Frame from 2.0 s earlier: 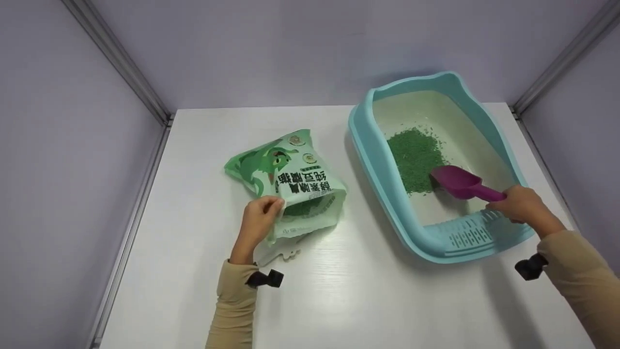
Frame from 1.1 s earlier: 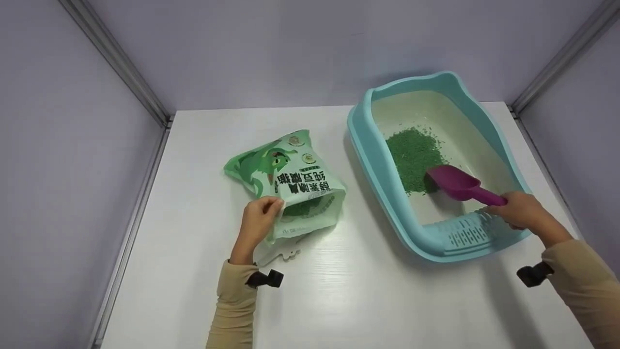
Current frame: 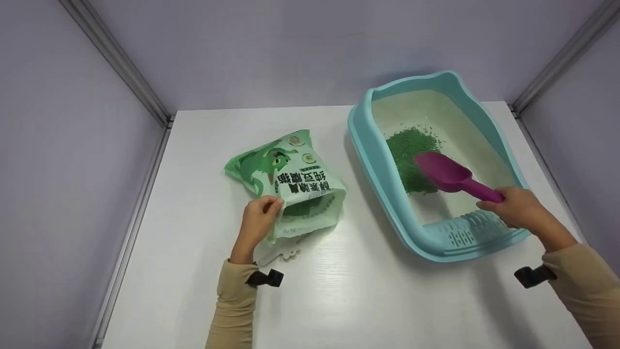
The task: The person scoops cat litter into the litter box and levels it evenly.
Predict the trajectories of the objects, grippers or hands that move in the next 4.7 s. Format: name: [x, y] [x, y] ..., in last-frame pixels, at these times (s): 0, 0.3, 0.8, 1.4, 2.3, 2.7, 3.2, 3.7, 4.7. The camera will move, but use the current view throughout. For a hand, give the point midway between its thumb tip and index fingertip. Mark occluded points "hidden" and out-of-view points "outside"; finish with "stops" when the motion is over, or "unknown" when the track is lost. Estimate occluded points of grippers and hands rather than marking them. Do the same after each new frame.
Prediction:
magenta plastic scoop: [455, 176] [453, 173] [450, 167] [443, 167] [411, 180] [392, 192] [381, 204] [371, 213] [352, 220]
right hand: [480, 204] [479, 202] [479, 197] [474, 199] [451, 214] [434, 222] [421, 229] [409, 233] [386, 237]

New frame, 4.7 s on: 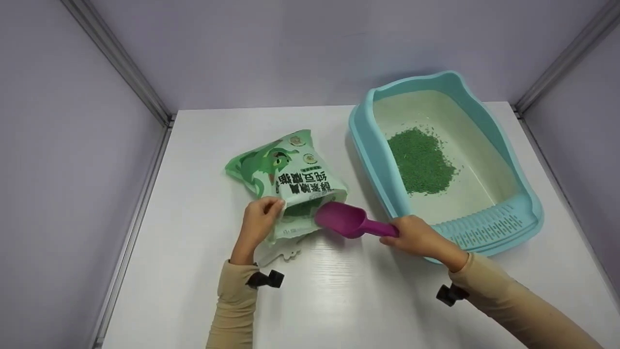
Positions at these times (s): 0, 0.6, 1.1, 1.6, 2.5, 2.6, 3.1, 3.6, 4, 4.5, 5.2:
magenta plastic scoop: [353, 221] [346, 221] [340, 221] [328, 218] [317, 214] [316, 214] [315, 213] [318, 217] [318, 217] [320, 221] [330, 227]
right hand: [387, 238] [376, 236] [367, 233] [354, 234] [338, 231] [337, 232] [339, 234] [341, 239] [341, 238] [345, 242] [362, 251]

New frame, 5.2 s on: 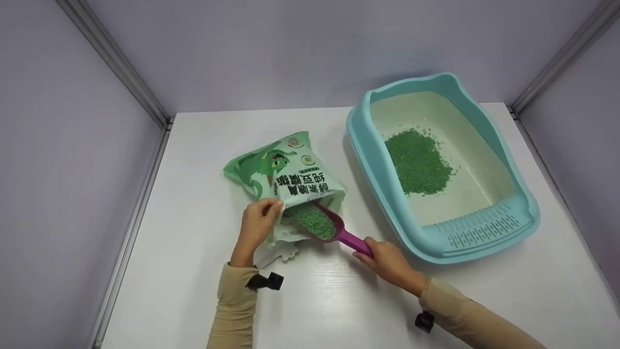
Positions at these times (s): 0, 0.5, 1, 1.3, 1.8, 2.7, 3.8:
magenta plastic scoop: [328, 228] [333, 231] [339, 234] [344, 225] [349, 219] [370, 196] [429, 161]
right hand: [361, 252] [367, 254] [375, 258] [379, 252] [385, 247] [407, 229] [453, 203]

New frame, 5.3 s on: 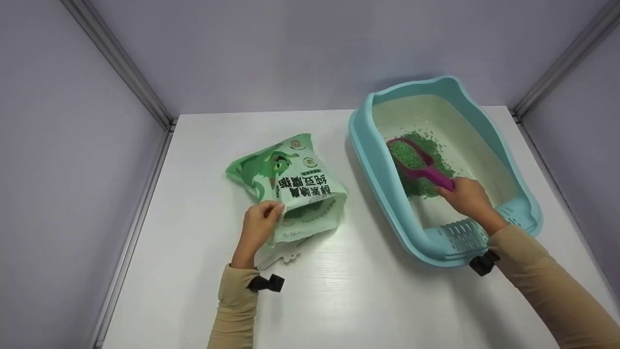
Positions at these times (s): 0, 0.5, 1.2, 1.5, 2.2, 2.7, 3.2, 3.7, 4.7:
magenta plastic scoop: [419, 164] [418, 164] [413, 164] [416, 168] [425, 181] [439, 195] [460, 201] [462, 198] [459, 194]
right hand: [441, 191] [438, 187] [430, 178] [432, 179] [442, 192] [461, 206] [485, 212] [488, 209] [483, 207]

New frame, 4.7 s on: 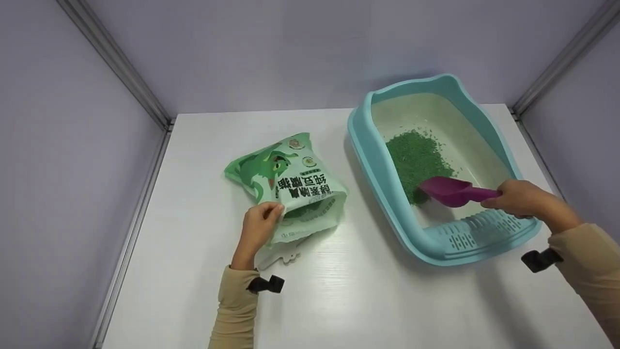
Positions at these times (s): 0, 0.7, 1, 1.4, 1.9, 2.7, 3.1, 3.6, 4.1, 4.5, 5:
magenta plastic scoop: [458, 193] [455, 180] [456, 178] [453, 174] [447, 174] [441, 174] [429, 178] [413, 189] [402, 194] [393, 200] [380, 209]
right hand: [483, 206] [485, 201] [484, 200] [483, 199] [479, 201] [479, 204] [469, 208] [456, 217] [443, 221] [435, 225] [422, 231]

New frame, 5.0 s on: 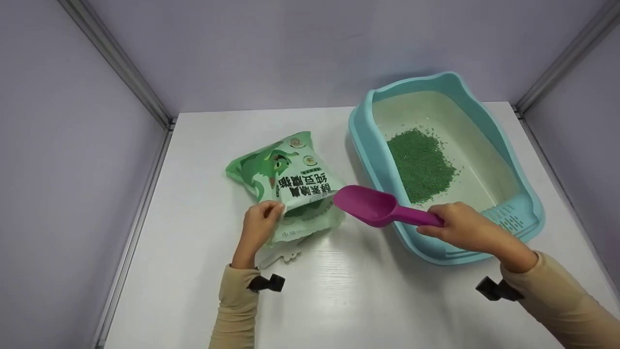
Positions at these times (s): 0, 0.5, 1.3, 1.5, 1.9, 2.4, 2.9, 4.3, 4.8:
magenta plastic scoop: [381, 208] [371, 215] [355, 223] [352, 222] [349, 222] [349, 221] [348, 221] [333, 215] [322, 211]
right hand: [423, 230] [411, 235] [395, 239] [390, 240] [383, 238] [380, 237] [377, 237] [358, 234] [345, 232]

